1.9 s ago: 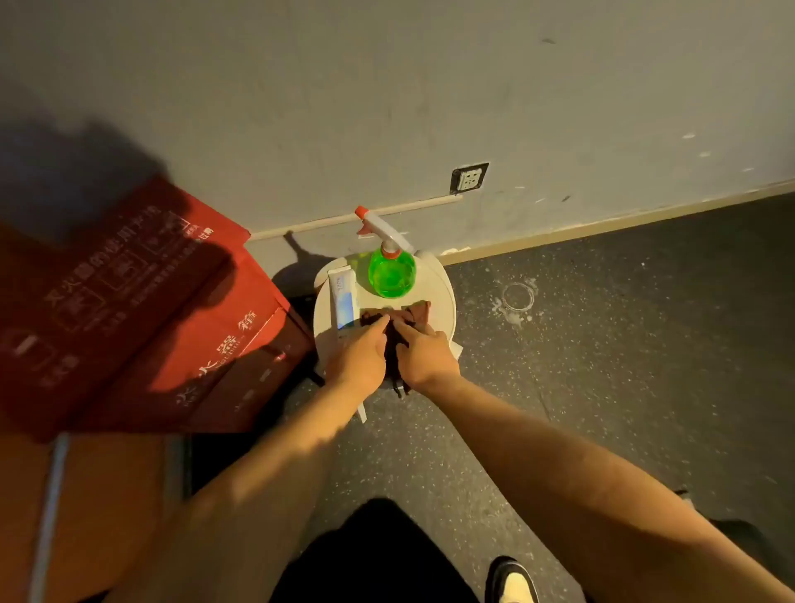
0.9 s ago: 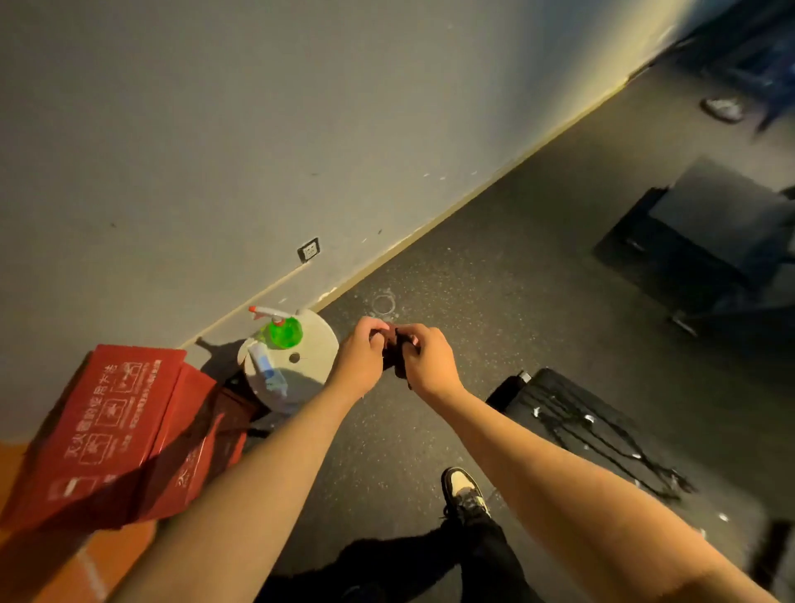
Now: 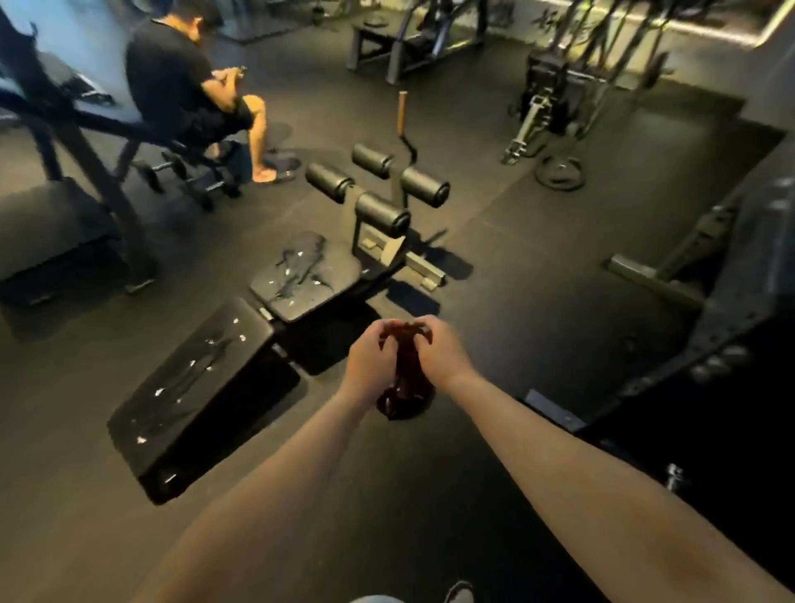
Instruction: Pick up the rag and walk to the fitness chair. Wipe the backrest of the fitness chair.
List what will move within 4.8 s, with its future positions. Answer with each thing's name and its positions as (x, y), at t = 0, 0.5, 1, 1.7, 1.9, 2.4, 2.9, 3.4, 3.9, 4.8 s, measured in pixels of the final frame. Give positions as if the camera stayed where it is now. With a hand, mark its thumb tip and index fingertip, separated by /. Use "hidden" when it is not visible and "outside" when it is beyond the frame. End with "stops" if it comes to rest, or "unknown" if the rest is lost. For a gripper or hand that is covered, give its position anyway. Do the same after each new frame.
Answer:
dark red-brown rag: (405, 370) (727, 334) outside outside outside outside outside outside outside outside
left hand: (394, 335)/(404, 324) (730, 304)/(739, 295) outside outside outside outside outside outside outside outside
right hand: (415, 333)/(407, 323) (760, 312)/(748, 302) outside outside outside outside outside outside outside outside

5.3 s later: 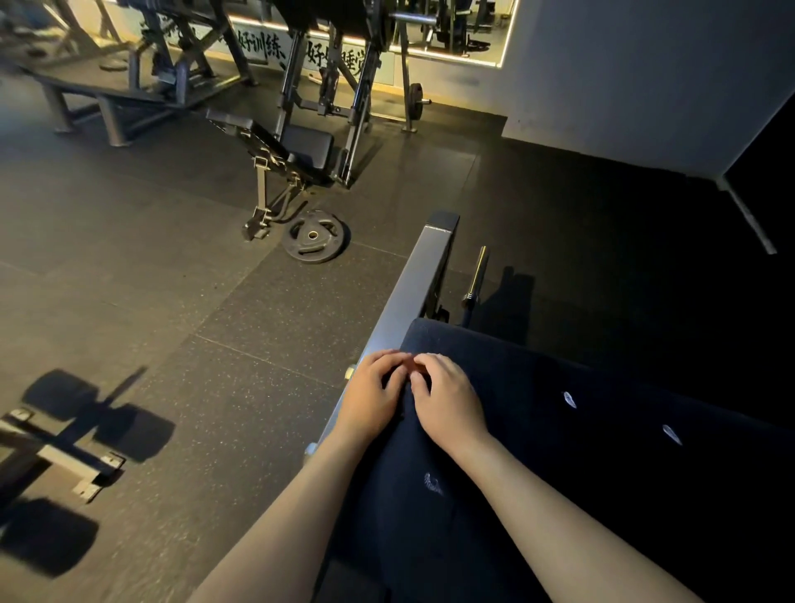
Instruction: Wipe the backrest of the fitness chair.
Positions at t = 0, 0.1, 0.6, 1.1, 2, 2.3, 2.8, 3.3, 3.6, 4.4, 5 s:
dark red-brown rag: (411, 369) (407, 380) (398, 411) (390, 452) (398, 544) (417, 447) (447, 423) (443, 433) (433, 447) (431, 421) (462, 347)
left hand: (402, 369)/(410, 357) (391, 385)/(400, 372) (385, 409)/(395, 399) (370, 440)/(377, 426) (370, 538)/(367, 495) (372, 517)/(358, 480) (398, 499)/(383, 463) (399, 505)/(386, 465) (405, 488)/(387, 450) (419, 435)/(412, 409) (429, 406)/(420, 387)
right hand: (418, 371)/(417, 354) (418, 382)/(418, 360) (407, 417)/(409, 391) (397, 468)/(392, 433) (400, 552)/(380, 518) (427, 468)/(410, 438) (460, 435)/(447, 413) (454, 450)/(442, 430) (454, 454)/(437, 432) (448, 449)/(426, 432) (475, 369)/(458, 354)

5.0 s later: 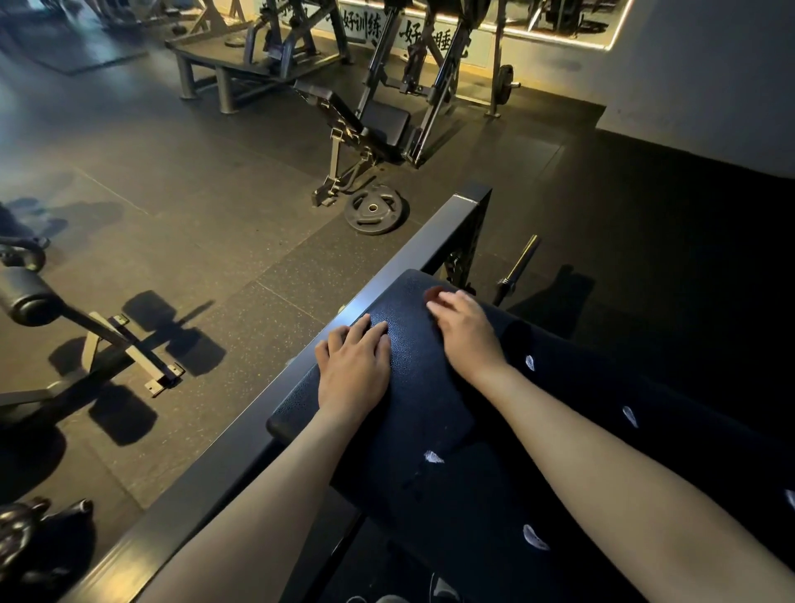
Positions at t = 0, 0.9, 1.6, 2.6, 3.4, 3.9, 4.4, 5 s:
dark red-brown rag: (436, 296) (445, 275) (404, 273) (418, 280) (409, 271) (399, 307) (372, 332) (324, 374)
left hand: (384, 335)/(385, 322) (380, 325)/(381, 311) (388, 298)/(393, 294) (388, 300)/(396, 295) (383, 298)/(391, 293) (362, 349)/(369, 334) (324, 400)/(331, 374) (300, 434)/(297, 401)
right hand: (443, 318)/(432, 303) (443, 295)/(436, 284) (412, 287)/(403, 274) (420, 298)/(420, 278) (417, 274)/(418, 261) (412, 317)/(410, 296) (384, 345)/(385, 320) (332, 389)/(335, 363)

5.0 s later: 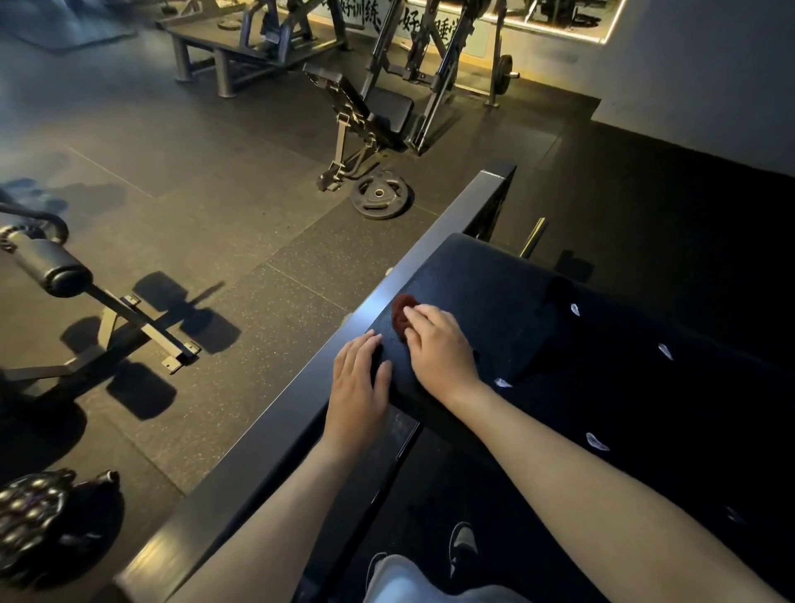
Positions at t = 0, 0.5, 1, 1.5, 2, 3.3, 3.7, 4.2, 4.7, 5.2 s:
dark red-brown rag: (402, 313) (386, 337) (389, 356) (394, 357) (417, 364) (516, 402) (487, 397) (503, 373) (522, 366) (509, 379)
left hand: (385, 364)/(378, 338) (374, 374)/(371, 353) (400, 365)/(384, 340) (399, 382)/(390, 359) (421, 383)/(410, 358) (466, 409)/(454, 378) (473, 398)/(462, 371) (489, 390)/(480, 359) (499, 381)/(484, 356) (477, 424)/(459, 391)
right hand: (412, 326)/(410, 305) (397, 349)/(396, 328) (431, 373)/(423, 351) (459, 409)/(451, 386) (471, 419)/(463, 397) (535, 406)/(521, 384) (501, 399)/(486, 379) (521, 384)/(508, 368) (541, 363)/(520, 338) (522, 370)/(499, 351)

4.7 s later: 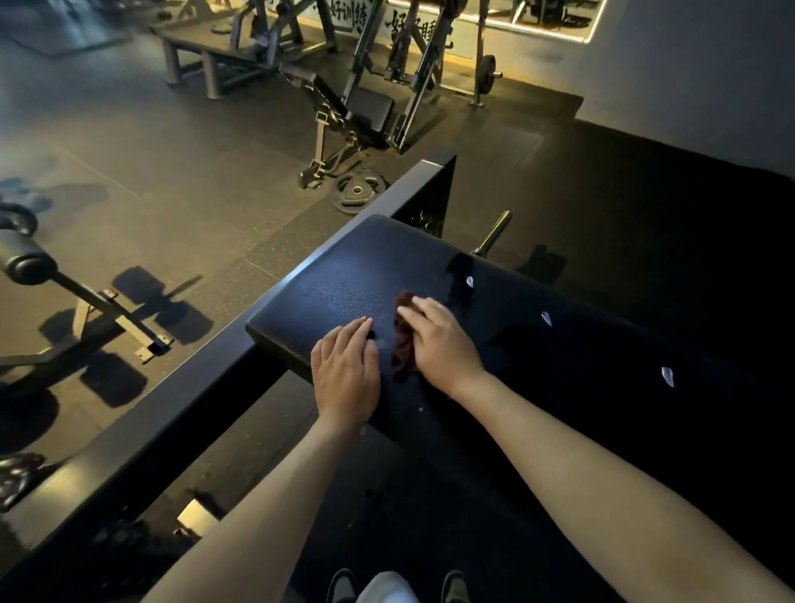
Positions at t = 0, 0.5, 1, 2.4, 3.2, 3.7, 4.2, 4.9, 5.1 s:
dark red-brown rag: (404, 331) (389, 342) (397, 339) (382, 324) (385, 334) (364, 326) (343, 327) (319, 354) (312, 340)
left hand: (366, 339)/(366, 320) (347, 380)/(336, 351) (340, 379)/(337, 353) (333, 349)/(339, 333) (319, 355)/(328, 332) (315, 362)/(320, 337) (294, 360)/(301, 334) stops
right hand: (419, 327)/(405, 305) (400, 333)/(382, 317) (406, 337)/(396, 316) (381, 335)/(386, 312) (383, 348)/(391, 324) (356, 349)/(361, 322) (331, 347)/(340, 321) (342, 357)/(343, 337) (337, 359)/(339, 333)

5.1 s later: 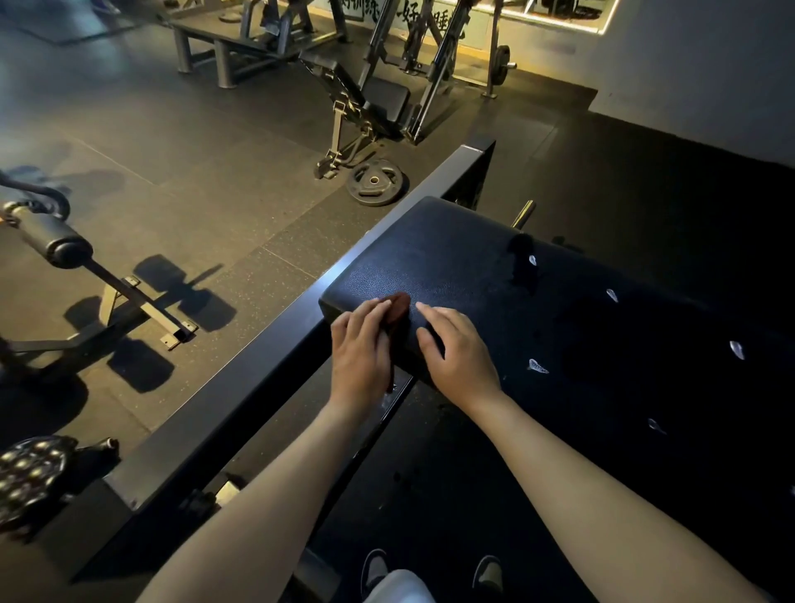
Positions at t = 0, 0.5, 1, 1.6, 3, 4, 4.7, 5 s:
dark red-brown rag: (394, 312) (393, 311) (422, 329) (474, 304) (493, 290) (507, 258) (537, 256) (534, 259)
left hand: (383, 332)/(387, 306) (399, 338)/(400, 315) (431, 348)/(421, 323) (457, 322)/(461, 307) (451, 296)/(445, 282) (500, 264)/(492, 252) stops
right hand: (423, 330)/(420, 306) (428, 340)/(425, 324) (461, 363)/(456, 340) (471, 327)/(466, 306) (495, 288)/(491, 273) (515, 277)/(503, 267) (541, 259)/(539, 242) (543, 263)/(539, 241)

